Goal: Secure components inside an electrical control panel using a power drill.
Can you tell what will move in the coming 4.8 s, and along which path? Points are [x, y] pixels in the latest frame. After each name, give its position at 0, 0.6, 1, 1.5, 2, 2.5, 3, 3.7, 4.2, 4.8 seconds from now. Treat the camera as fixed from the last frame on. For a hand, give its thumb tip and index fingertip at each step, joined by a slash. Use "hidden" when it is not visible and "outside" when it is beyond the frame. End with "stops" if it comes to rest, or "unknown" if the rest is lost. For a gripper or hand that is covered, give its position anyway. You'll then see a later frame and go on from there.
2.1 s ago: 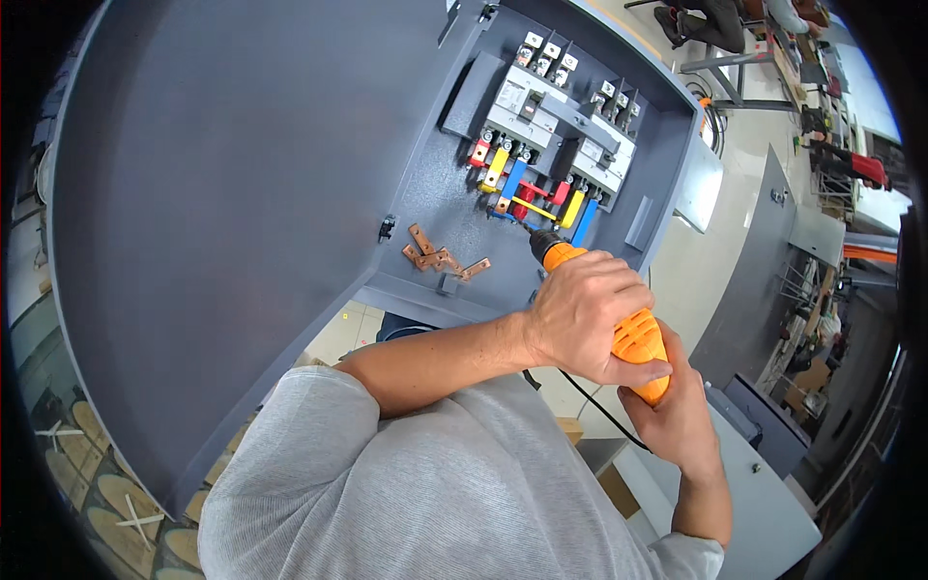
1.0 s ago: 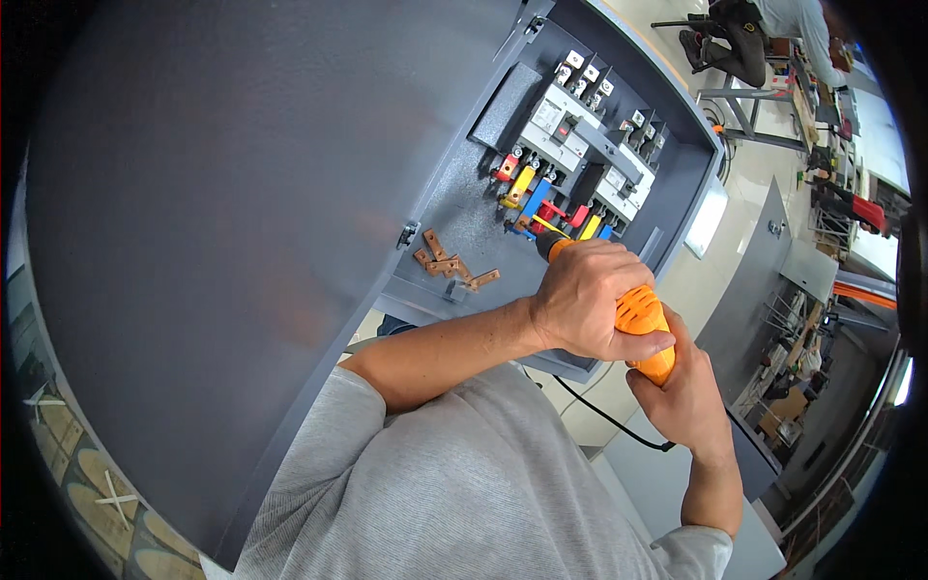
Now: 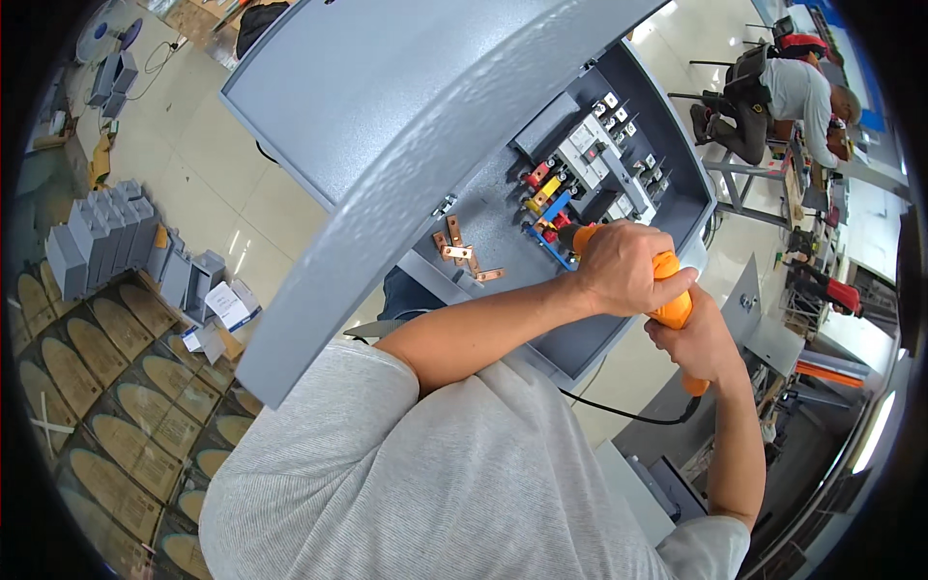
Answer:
left hand: [683, 276]/[657, 267] [680, 268]/[654, 261] [679, 267]/[655, 259] [676, 265]/[654, 256] [673, 263]/[652, 253] [675, 267]/[655, 255] [673, 262]/[652, 250] stops
right hand: [654, 327]/[662, 297] [654, 319]/[662, 278] [663, 321]/[661, 273] [664, 318]/[661, 272] [662, 315]/[659, 273] stops

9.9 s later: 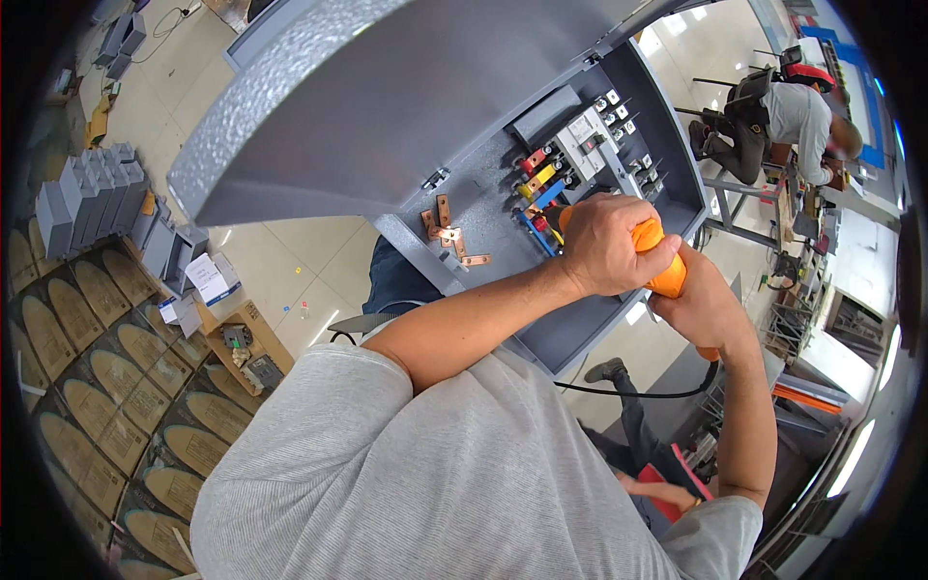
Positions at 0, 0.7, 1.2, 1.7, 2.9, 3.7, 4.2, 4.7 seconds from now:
orange corded power drill: [651, 251] [649, 246] [644, 256] [635, 255] [643, 302] [561, 253] [497, 245] [544, 270]
left hand: [672, 243]/[651, 232] [669, 239]/[649, 227] [662, 243]/[645, 236] [655, 232]/[644, 228] [655, 266]/[650, 260] [596, 161]/[575, 196] [518, 153]/[497, 184] [556, 176]/[535, 207]
right hand: [661, 297]/[659, 257] [661, 293]/[656, 252] [645, 312]/[658, 249] [643, 304]/[643, 250] [629, 350]/[641, 295] [659, 236]/[658, 233] [675, 193]/[676, 190] [667, 172]/[665, 174]

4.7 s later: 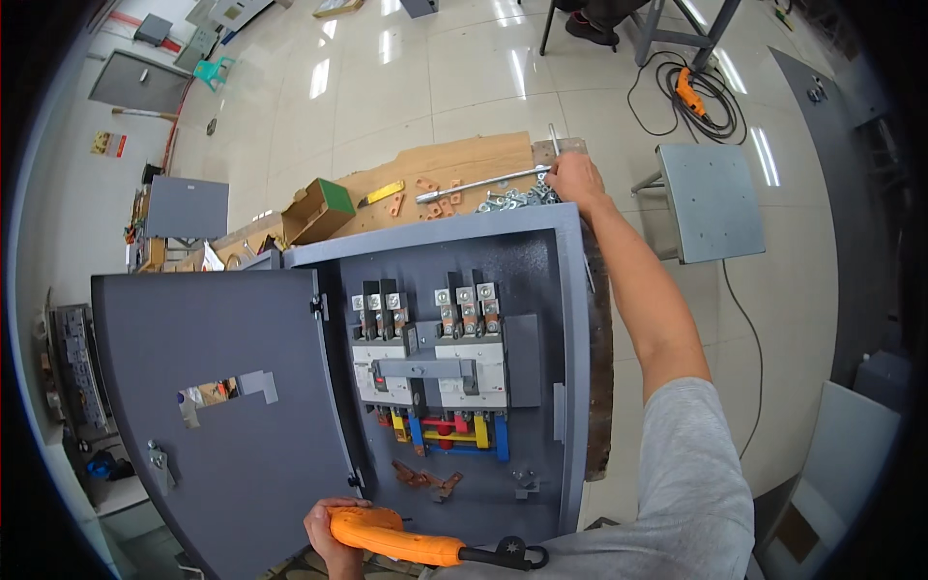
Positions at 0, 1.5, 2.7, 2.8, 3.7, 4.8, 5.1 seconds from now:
orange corded power drill: [383, 536] [384, 538] [400, 544] [396, 547] [377, 561] [398, 573] [407, 579]
small silver bolt: hidden hidden [520, 158] [494, 252] [418, 416] [565, 408] [474, 434]
left hand: [314, 505]/[350, 504] [326, 517]/[355, 513] [337, 518]/[368, 507] [335, 518]/[367, 508] [348, 540]/[368, 533] [393, 565]/[396, 554] outside/[409, 571]
right hand: [548, 177]/[555, 175] [557, 184]/[557, 178] [518, 154]/[510, 140] [502, 252]/[493, 236] [421, 423]/[422, 412] [558, 414]/[566, 411] [479, 440]/[483, 425]

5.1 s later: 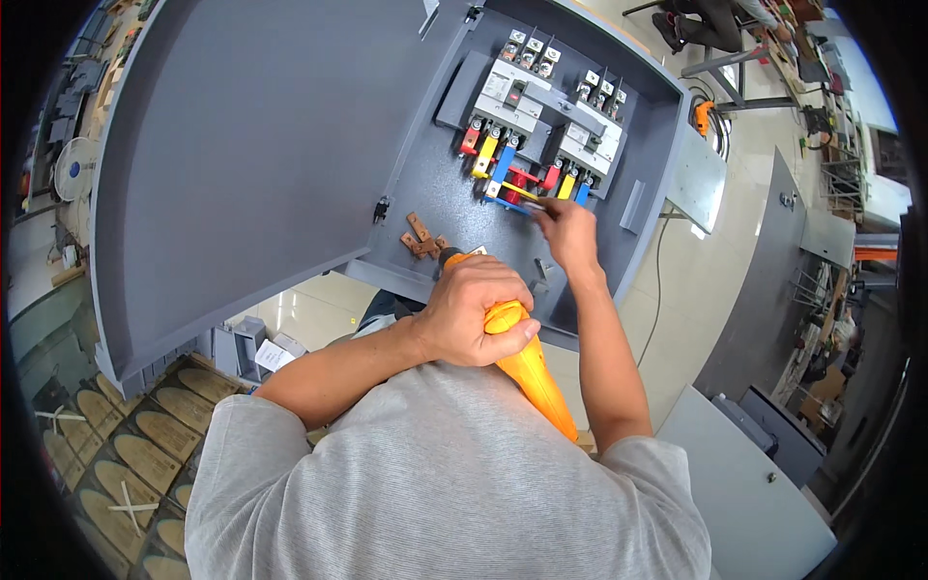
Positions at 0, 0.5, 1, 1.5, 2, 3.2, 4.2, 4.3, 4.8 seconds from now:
orange corded power drill: [509, 331] [497, 343] [495, 348] [523, 333] [599, 268] [607, 198] [607, 194] stops
small silver bolt: [531, 206] [498, 187] hidden hidden hidden hidden hidden hidden hidden
left hand: [530, 329]/[518, 313] [512, 337]/[505, 321] [510, 343]/[502, 326] [540, 332]/[531, 314] [625, 274]/[604, 258] [619, 176]/[590, 182] [614, 164]/[583, 181] [610, 163]/[580, 179] [605, 164]/[581, 171]
right hand: [537, 211]/[543, 200] [499, 192]/[503, 185] [504, 192]/[512, 188] [580, 251]/[593, 245] [601, 341]/[617, 277] [624, 263]/[619, 218] [614, 257]/[603, 200] [616, 263]/[610, 201] [617, 255]/[610, 208]

